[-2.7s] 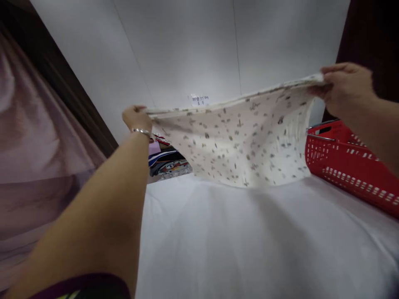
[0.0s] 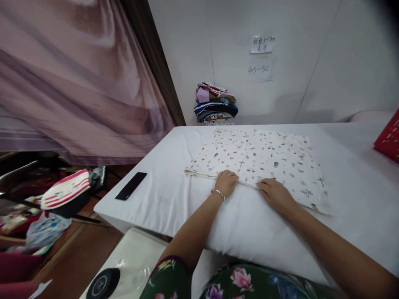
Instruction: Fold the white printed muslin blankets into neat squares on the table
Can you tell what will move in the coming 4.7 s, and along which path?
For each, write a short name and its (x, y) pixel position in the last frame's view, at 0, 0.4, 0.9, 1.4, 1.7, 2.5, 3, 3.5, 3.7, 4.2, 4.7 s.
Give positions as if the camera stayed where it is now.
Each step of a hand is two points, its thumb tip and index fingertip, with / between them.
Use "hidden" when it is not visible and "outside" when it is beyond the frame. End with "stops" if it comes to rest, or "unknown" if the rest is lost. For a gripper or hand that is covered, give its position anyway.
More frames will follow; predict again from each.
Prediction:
left hand: (237, 182)/(239, 180) (236, 179)/(239, 178) (236, 179)/(239, 178) (235, 180)/(238, 179) (235, 180)/(237, 180) (234, 183)/(237, 181) (232, 182)/(235, 180) (231, 186)/(235, 183) (232, 185)/(235, 180) (208, 179)/(212, 173) (195, 177)/(198, 174)
right hand: (261, 188)/(257, 186) (262, 186)/(257, 184) (265, 188)/(258, 186) (261, 188)/(257, 186) (262, 186)/(257, 185) (265, 190)/(256, 185) (266, 188)/(256, 181) (263, 193)/(252, 186) (247, 188)/(240, 184) (239, 185)/(235, 183) (238, 184)/(231, 179)

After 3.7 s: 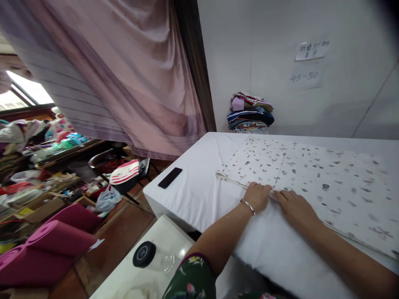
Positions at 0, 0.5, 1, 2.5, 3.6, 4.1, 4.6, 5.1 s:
white printed muslin blanket: (307, 179) (306, 177) (306, 177) (302, 178) (294, 177) (287, 170) (287, 172) (286, 174)
left hand: (266, 195)/(269, 190) (239, 184)/(243, 179) (225, 179)/(228, 177) (214, 179)/(216, 175) (213, 179)/(219, 179) (257, 180)/(261, 175) (256, 184)/(264, 173) (256, 184)/(264, 173)
right hand: (284, 202)/(275, 196) (274, 196)/(268, 193) (272, 195)/(264, 189) (265, 200)/(258, 196) (260, 197)/(255, 195) (323, 177)/(312, 174) (346, 163)/(346, 162) (340, 155)/(342, 154)

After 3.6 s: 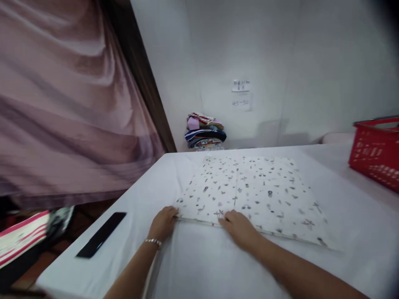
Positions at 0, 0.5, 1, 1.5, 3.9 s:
white printed muslin blanket: (249, 193) (242, 188) stops
left hand: (172, 217)/(179, 214) (219, 205)/(222, 198) (220, 208)/(225, 194) (220, 209)/(225, 194) (220, 210)/(223, 198)
right hand: (226, 225)/(220, 223) (269, 189)/(261, 187) (280, 169)/(280, 168) (275, 164)/(276, 163) (291, 167)/(294, 159)

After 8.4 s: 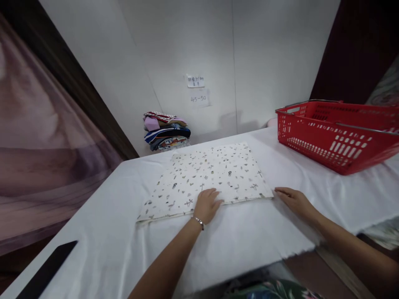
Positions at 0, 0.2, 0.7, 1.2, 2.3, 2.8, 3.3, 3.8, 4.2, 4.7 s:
left hand: (220, 201)/(220, 194) (246, 203)/(246, 196) (265, 198)/(263, 196) (266, 192)/(266, 197) (269, 194)/(267, 195) (265, 187)/(263, 191) (268, 192)/(266, 193) (265, 188)/(263, 188) (264, 189)/(263, 189) (269, 193)/(268, 193)
right hand: (277, 193)/(273, 191) (276, 192)/(271, 190) (271, 194)/(275, 200) (271, 189)/(274, 195) (271, 190)/(276, 194) (269, 196)/(274, 199) (272, 191)/(277, 195) (270, 194)/(275, 197) (269, 196)/(275, 198) (273, 189)/(274, 191)

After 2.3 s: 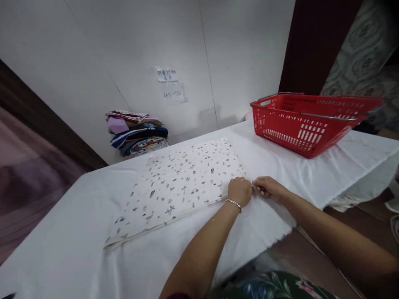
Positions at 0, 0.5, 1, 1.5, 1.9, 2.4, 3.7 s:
white printed muslin blanket: (184, 183) (183, 183) (184, 182) (183, 182) (183, 182) (184, 183) (194, 180)
left hand: (251, 187)/(249, 188) (246, 181)/(245, 184) (249, 185)/(248, 186) (246, 182)/(245, 182) (246, 183)/(245, 183) (250, 186)/(249, 186) (172, 223)/(183, 211)

